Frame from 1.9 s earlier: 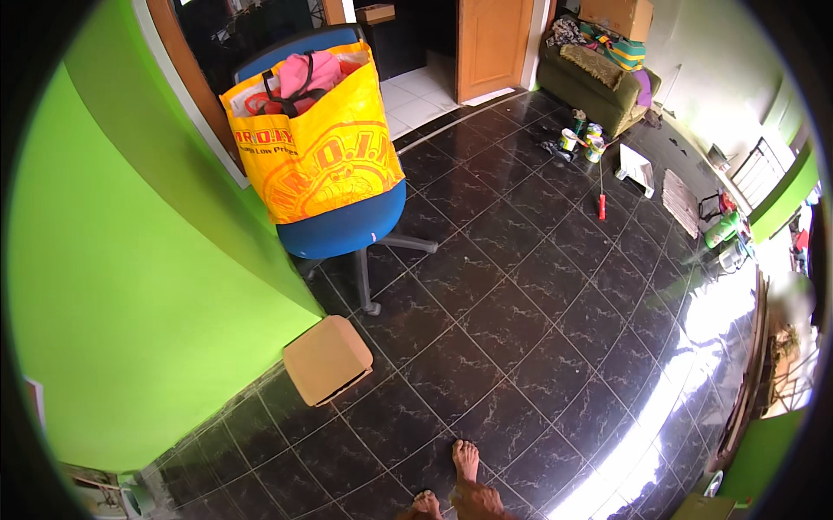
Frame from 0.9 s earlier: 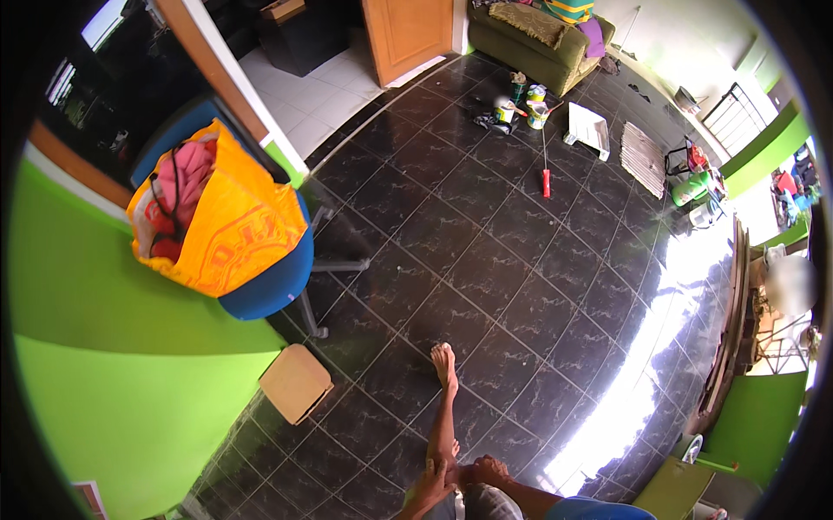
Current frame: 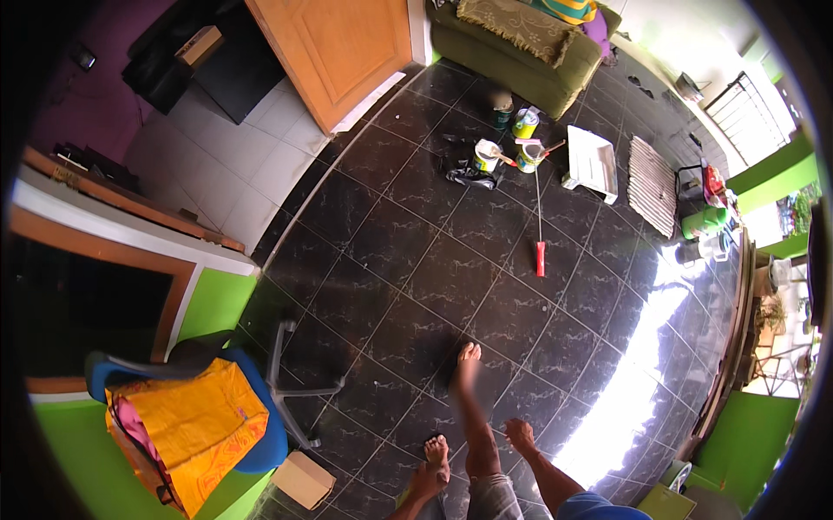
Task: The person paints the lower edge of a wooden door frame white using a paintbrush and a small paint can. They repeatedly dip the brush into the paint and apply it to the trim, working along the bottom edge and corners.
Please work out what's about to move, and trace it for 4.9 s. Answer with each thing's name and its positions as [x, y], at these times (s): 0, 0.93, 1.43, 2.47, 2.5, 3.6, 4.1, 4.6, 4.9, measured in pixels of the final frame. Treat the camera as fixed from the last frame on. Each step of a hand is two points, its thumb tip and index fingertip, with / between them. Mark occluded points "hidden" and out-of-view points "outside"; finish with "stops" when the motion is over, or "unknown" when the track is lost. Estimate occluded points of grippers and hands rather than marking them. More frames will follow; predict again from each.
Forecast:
paintbrush with red-tipped wooden handle: [500, 156] [500, 156] [500, 156] [500, 156] [500, 156] [453, 119] [395, 67] [387, 88] [391, 88]
black plastic bag: [469, 165] [469, 165] [469, 165] [436, 136] [435, 136] [417, 125] [410, 119] stops
left hand: [444, 474]/[440, 464] [392, 292]/[392, 287] [434, 186]/[441, 168] [430, 150]/[434, 141] [428, 149]/[432, 140] [407, 146]/[413, 137] [353, 152]/[355, 152] [348, 133]/[344, 116] [358, 113]/[357, 100]
right hand: [507, 422]/[505, 426] [486, 245]/[485, 253] [492, 203]/[505, 209] [458, 157]/[463, 153] [455, 156]/[461, 151] [466, 122]/[464, 123] [411, 59]/[406, 65] [402, 94]/[398, 93] [404, 93]/[402, 92]

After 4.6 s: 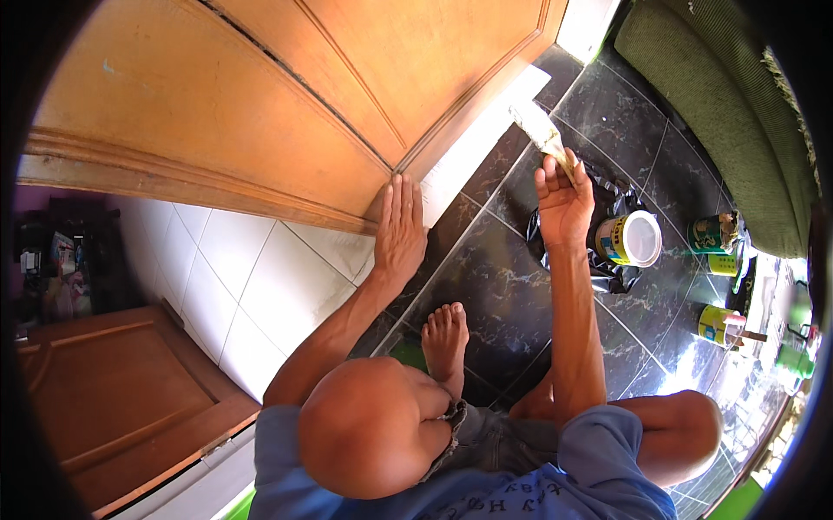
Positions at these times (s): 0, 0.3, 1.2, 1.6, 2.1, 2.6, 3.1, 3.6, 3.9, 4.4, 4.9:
paintbrush with red-tipped wooden handle: [552, 143] [565, 150] [447, 177] [444, 182] [440, 186] [429, 192] [438, 184] [438, 181] [468, 145] [443, 171] [497, 109]
left hand: [426, 227]/[415, 186] [449, 171]/[446, 137] [334, 232]/[322, 232] stops
right hand: [585, 168]/[565, 152] [596, 175]/[582, 159] [463, 190]/[456, 179] [456, 197]/[452, 186] [451, 202]/[446, 191] [439, 209]/[437, 196] [448, 204]/[447, 191] [450, 186]/[446, 181] [480, 147]/[475, 144] [450, 182]/[448, 176] [505, 112]/[502, 112]

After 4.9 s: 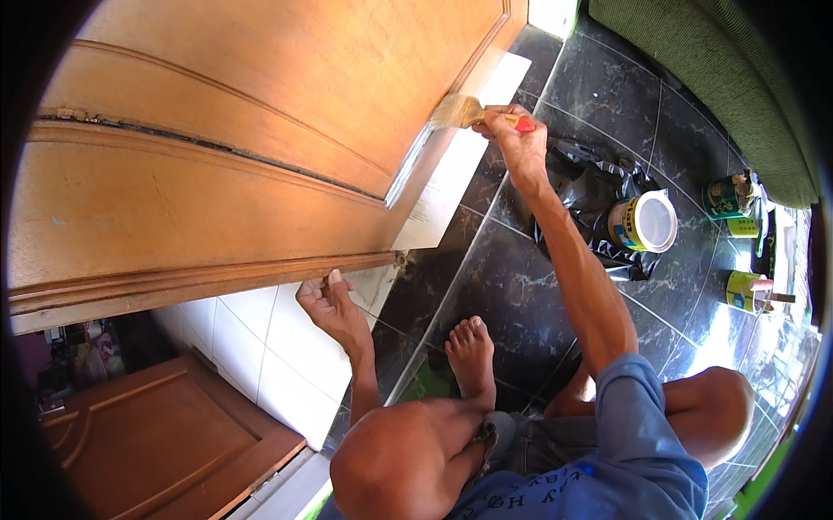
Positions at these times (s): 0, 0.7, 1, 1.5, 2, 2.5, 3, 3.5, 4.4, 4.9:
paintbrush with red-tipped wooden handle: [476, 114] [465, 132] [502, 74] [463, 139] [523, 48] [502, 67] [479, 113] [546, 39] [509, 69] [539, 33]
right hand: [488, 112]/[485, 112] [480, 127]/[476, 127] [510, 69]/[507, 70] [478, 133]/[472, 132] [534, 51]/[531, 53] [522, 63]/[514, 64] [500, 102]/[494, 105] [558, 38]/[555, 39] [526, 64]/[520, 66] [547, 35]/[546, 35]

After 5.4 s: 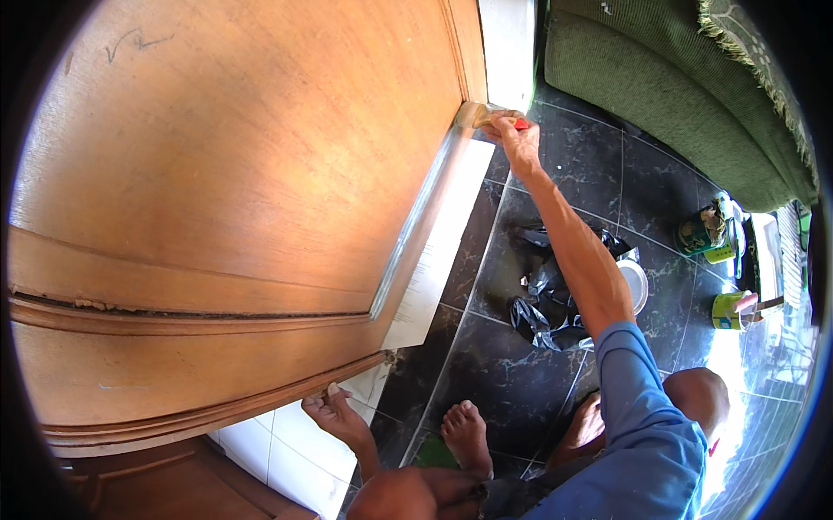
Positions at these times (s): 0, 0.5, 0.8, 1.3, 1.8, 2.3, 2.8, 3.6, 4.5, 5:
paintbrush with red-tipped wooden handle: [485, 118] [472, 125] [478, 132] [453, 186] [454, 169] [476, 157] [470, 168] [487, 207] [481, 184] [472, 202]
right hand: [496, 115]/[491, 114] [486, 114]/[480, 116] [486, 130]/[483, 130] [465, 184]/[461, 181] [471, 167]/[467, 165] [481, 159]/[479, 154] [480, 166]/[475, 166] [498, 197]/[490, 194] [496, 182]/[489, 178] [493, 197]/[483, 192]

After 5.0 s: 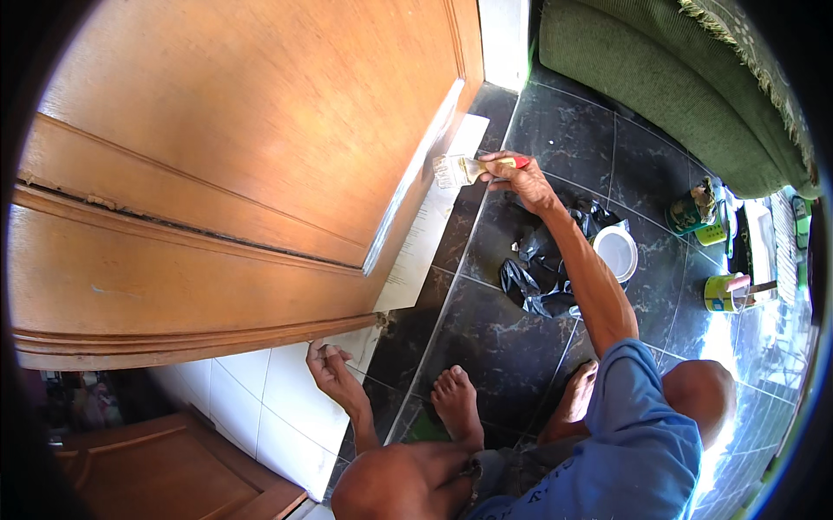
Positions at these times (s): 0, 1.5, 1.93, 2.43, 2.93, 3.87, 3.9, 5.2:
paintbrush with red-tipped wooden handle: [472, 168] [472, 158] [490, 167] [460, 146] [492, 158] [479, 154] [475, 154] [462, 184]
left hand: [330, 349]/[322, 337] [398, 343]/[395, 336] [416, 323]/[413, 315] [434, 343]/[432, 333] [437, 325]/[433, 318] [438, 315]/[436, 307] [439, 309]/[437, 302] [434, 326]/[434, 319]
right hand: [493, 163]/[484, 159] [490, 160]/[483, 154] [510, 166]/[502, 161] [477, 147]/[471, 146] [514, 159]/[502, 157] [499, 160]/[491, 155] [493, 159]/[487, 154] [484, 175]/[476, 175]

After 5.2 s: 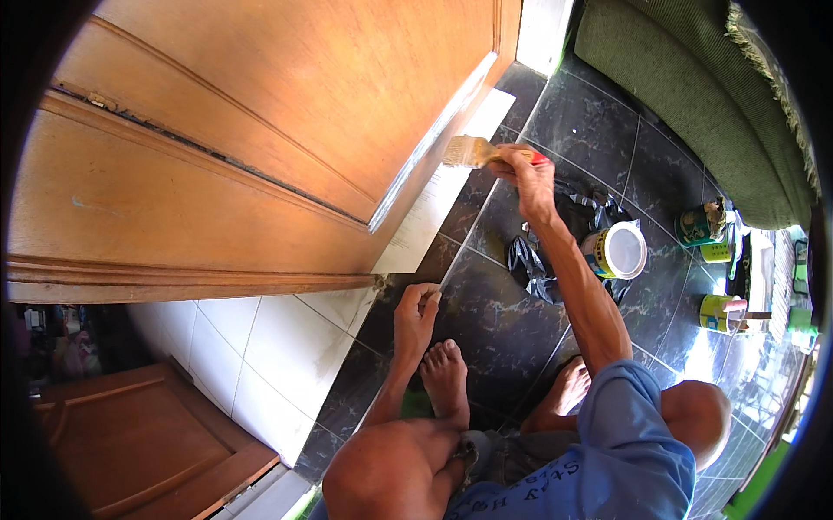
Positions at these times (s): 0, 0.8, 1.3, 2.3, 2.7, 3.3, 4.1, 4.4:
paintbrush with red-tipped wooden handle: [485, 153] [479, 158] [506, 167] [667, 257] [658, 280] [670, 290] [683, 258] [658, 258]
left hand: [436, 294]/[436, 288] [450, 252]/[448, 240] [446, 217]/[446, 212] [564, 296]/[562, 243] [608, 286]/[604, 223] [608, 276]/[611, 236] [608, 281]/[610, 232] [605, 283]/[606, 235]
right hand: [509, 148]/[500, 147] [498, 157]/[490, 156] [547, 166]/[527, 164] [681, 270]/[675, 256] [665, 294]/[665, 281] [682, 297]/[678, 286] [695, 265]/[695, 256] [664, 262]/[666, 252]

